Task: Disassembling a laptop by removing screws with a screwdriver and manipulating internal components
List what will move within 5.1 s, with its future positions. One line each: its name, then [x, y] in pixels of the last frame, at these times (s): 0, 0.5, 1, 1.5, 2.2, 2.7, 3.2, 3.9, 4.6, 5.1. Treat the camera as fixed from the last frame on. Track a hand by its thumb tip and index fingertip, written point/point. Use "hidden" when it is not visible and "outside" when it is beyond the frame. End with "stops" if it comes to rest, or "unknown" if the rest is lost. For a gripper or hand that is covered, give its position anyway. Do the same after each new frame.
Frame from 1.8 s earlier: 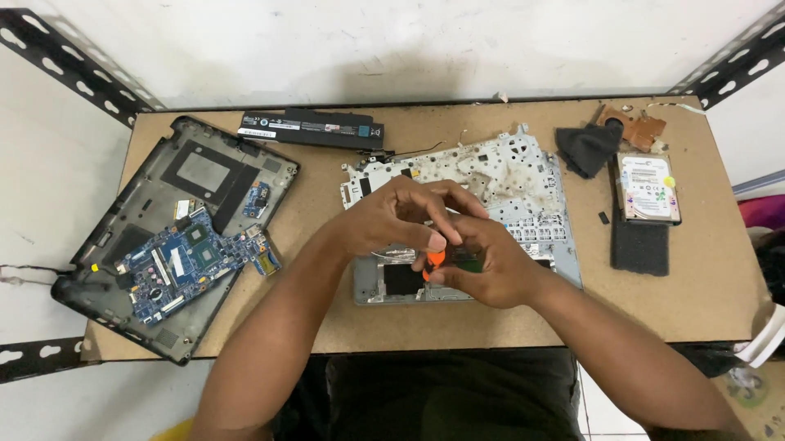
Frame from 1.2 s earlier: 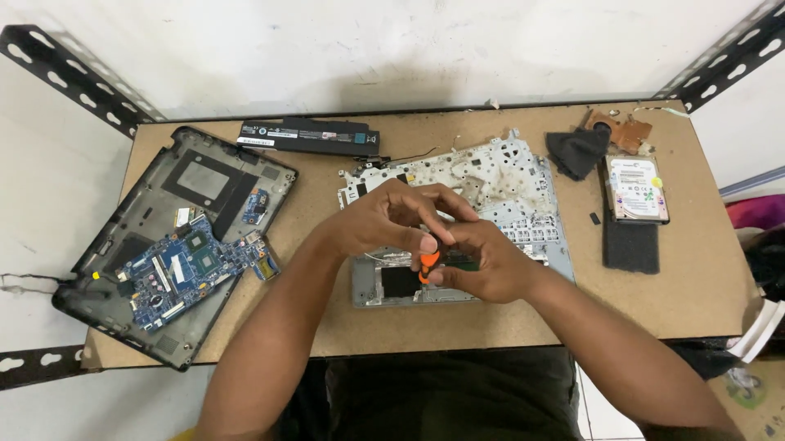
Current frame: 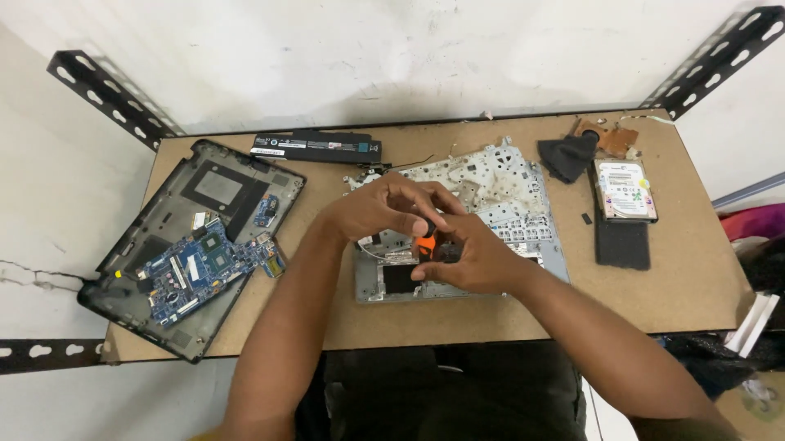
orange and black screwdriver: [426, 246] [425, 243] [427, 245] [430, 248] [425, 247] [426, 234] [438, 208] [455, 183] [468, 175] [478, 173]
left hand: [427, 228]/[445, 221] [427, 234]/[443, 221] [429, 228]/[447, 220] [432, 230]/[446, 226] [427, 224]/[440, 220] [427, 211]/[452, 201] [435, 217]/[452, 191] [431, 232]/[430, 205] [443, 243]/[437, 242] [442, 232]/[441, 234]
right hand: [410, 277]/[406, 251] [410, 276]/[425, 251] [413, 277]/[403, 241] [419, 277]/[407, 246] [421, 277]/[405, 259] [421, 266]/[408, 247] [426, 244]/[413, 206] [439, 220]/[436, 185] [445, 205]/[453, 174] [450, 203]/[461, 171]

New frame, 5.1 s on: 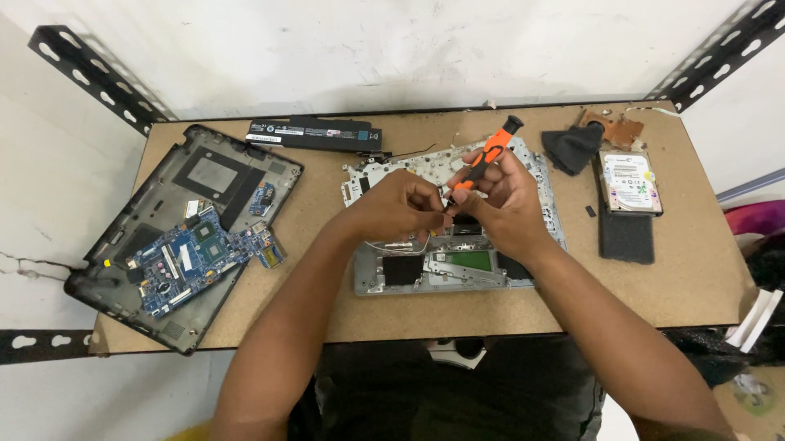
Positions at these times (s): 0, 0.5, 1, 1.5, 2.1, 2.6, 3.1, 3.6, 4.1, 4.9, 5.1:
orange and black screwdriver: [483, 162] [496, 151] [485, 153] [499, 151] [485, 143] [527, 134] [494, 165] [482, 171] [486, 166] stops
long silver metal bracket: [466, 272] [466, 272] [466, 272] [466, 272] [466, 272] [467, 265] [461, 194] [427, 161] [420, 165] [421, 166] [430, 162]
left hand: [444, 223]/[444, 225] [381, 167]/[387, 172] [275, 186]/[270, 190] [277, 185]/[274, 184] [409, 247]/[421, 236] [434, 268]/[429, 262] [429, 223]/[425, 220] [410, 169]/[408, 164] [415, 175]/[414, 169] [423, 181]/[415, 173] [424, 184]/[418, 170]
right hand: [453, 193]/[465, 160] [468, 176]/[485, 150] [463, 178]/[476, 154] [465, 175]/[479, 152] [497, 173]/[496, 130] [543, 154]/[545, 137] [506, 175]/[510, 168] [502, 173]/[505, 166] [552, 141]/[557, 126] [558, 165]/[555, 135] [567, 158]/[564, 136]

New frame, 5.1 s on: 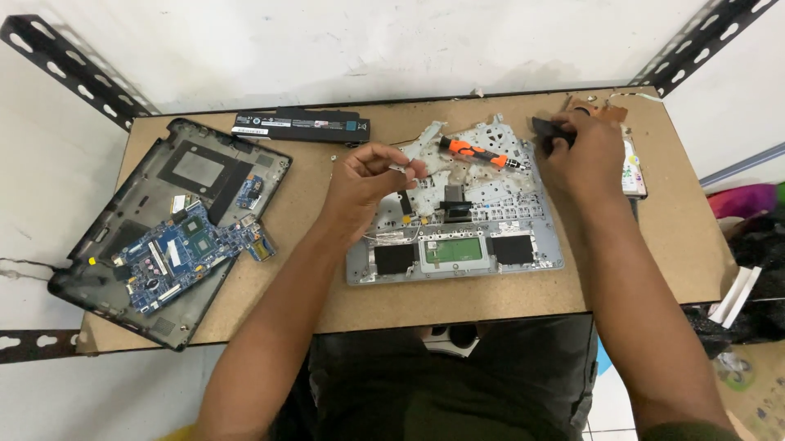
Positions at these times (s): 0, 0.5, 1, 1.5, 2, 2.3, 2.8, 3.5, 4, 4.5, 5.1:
long silver metal bracket: [421, 147] [419, 130] [419, 130] [429, 139] [440, 123] [435, 119] [430, 139] [447, 145] [447, 145] [430, 188] [414, 136]
black cleaning cloth: [551, 131] [554, 120] [527, 129] [494, 141] [434, 155] [445, 139] [489, 130] [446, 152] [461, 148] [439, 157] [448, 161]
left hand: [415, 173]/[409, 160] [416, 170]/[412, 159] [415, 172]/[411, 149] [415, 179]/[415, 158] [416, 175]/[415, 159] [418, 173]/[415, 156] [420, 175]/[415, 162] [431, 172]/[421, 174] [385, 165]/[400, 140] [424, 178]/[426, 189] [416, 176]/[418, 162]
right hand: [556, 146]/[552, 124] [578, 117]/[571, 105] [549, 124]/[534, 115] [494, 148]/[495, 137] [428, 161]/[424, 137] [438, 141]/[439, 122] [478, 133]/[497, 129] [437, 159]/[440, 154] [444, 150]/[447, 146] [435, 165]/[418, 160] [437, 163]/[444, 144]

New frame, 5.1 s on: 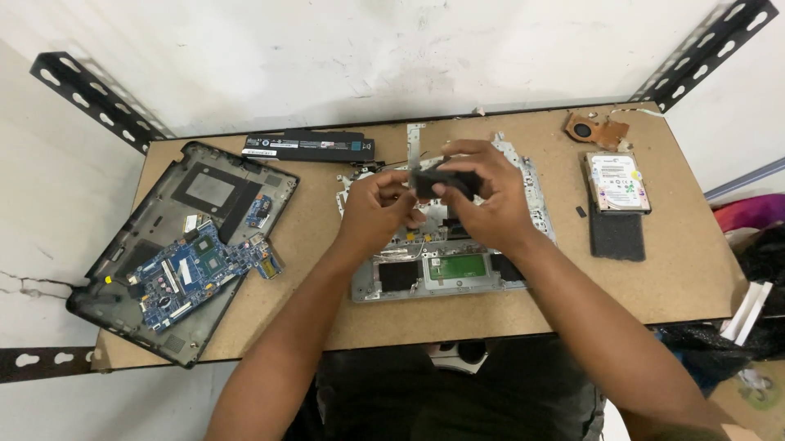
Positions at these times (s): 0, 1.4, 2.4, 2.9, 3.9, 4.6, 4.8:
long silver metal bracket: [413, 157] [427, 164] [446, 175] [424, 162] [434, 171] [436, 176] [425, 161]
black cleaning cloth: [444, 184] [459, 176] [460, 179] [437, 193] [448, 185] [460, 178] [472, 166]
left hand: [417, 195]/[419, 181] [410, 188]/[411, 171] [433, 199]/[427, 194] [422, 190]/[429, 188] [433, 206]/[440, 209] [421, 205]/[425, 209] [412, 192]/[414, 199]
right hand: [436, 183]/[442, 165] [452, 174]/[463, 169] [441, 179]/[457, 176] [430, 192]/[441, 182] [427, 200]/[441, 160] [453, 162]/[443, 171] [463, 157]/[454, 150]

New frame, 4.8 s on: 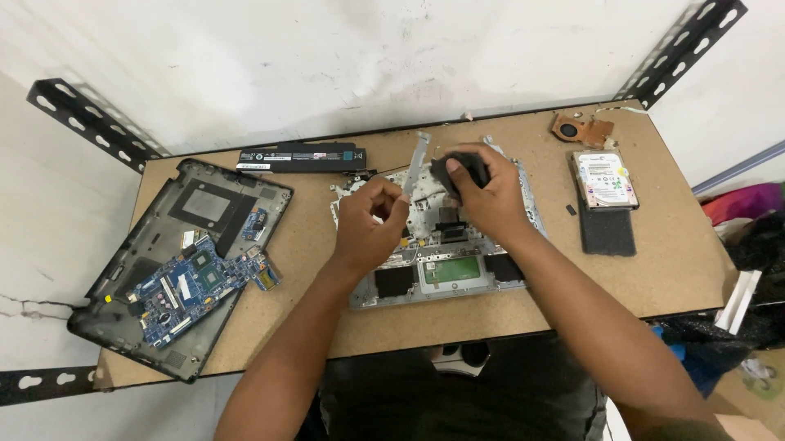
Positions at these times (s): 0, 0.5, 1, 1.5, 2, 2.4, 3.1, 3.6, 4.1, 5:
long silver metal bracket: [415, 168] [413, 165] [405, 172] [400, 174] [394, 185] [386, 183] [407, 194] [426, 188] [434, 183] [418, 165]
black cleaning cloth: [460, 170] [451, 171] [440, 192] [441, 191] [438, 190] [446, 174] [446, 192] [453, 186] [459, 181] [451, 176]
left hand: [403, 198]/[406, 205] [415, 201]/[419, 201] [415, 200]/[415, 200] [419, 197]/[416, 201] [403, 181]/[398, 193] [387, 174]/[385, 186] [424, 207]/[418, 199] [438, 220]/[426, 216] [422, 202]/[435, 208] [406, 189]/[406, 192]
right hand: [451, 162]/[442, 155] [453, 176]/[452, 156] [417, 205]/[423, 178] [422, 200]/[421, 182] [422, 191]/[421, 195] [441, 170]/[434, 167] [423, 189]/[423, 184] [426, 177]/[420, 186] [438, 177]/[431, 186] [440, 171]/[428, 167]

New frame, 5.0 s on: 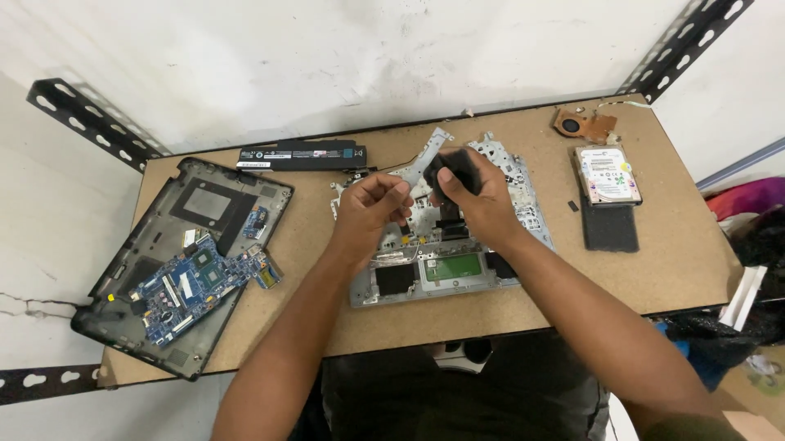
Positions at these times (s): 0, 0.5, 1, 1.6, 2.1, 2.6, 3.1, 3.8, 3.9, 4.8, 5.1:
long silver metal bracket: [420, 162] [427, 166] [431, 172] [429, 173] [427, 177] stops
black cleaning cloth: [453, 173] [453, 187] [456, 184] [456, 183] [450, 189] [480, 159] [444, 183] [455, 173] [438, 189] [448, 182] [440, 193]
left hand: [407, 187]/[407, 189] [422, 198]/[420, 200] [420, 196]/[418, 200] [417, 197]/[412, 187] [422, 202]/[415, 198] [415, 202]/[408, 199] [413, 196]/[410, 184] [415, 198]/[414, 181] [418, 203]/[417, 181] stops
right hand: [441, 168]/[429, 164] [429, 184]/[423, 178] [433, 186]/[433, 184] [432, 186]/[441, 180] [422, 189]/[434, 195] [461, 156]/[467, 149] [432, 177]/[431, 166] [446, 170]/[444, 161] [430, 183]/[423, 172] [446, 176]/[436, 167] [435, 183]/[422, 177]

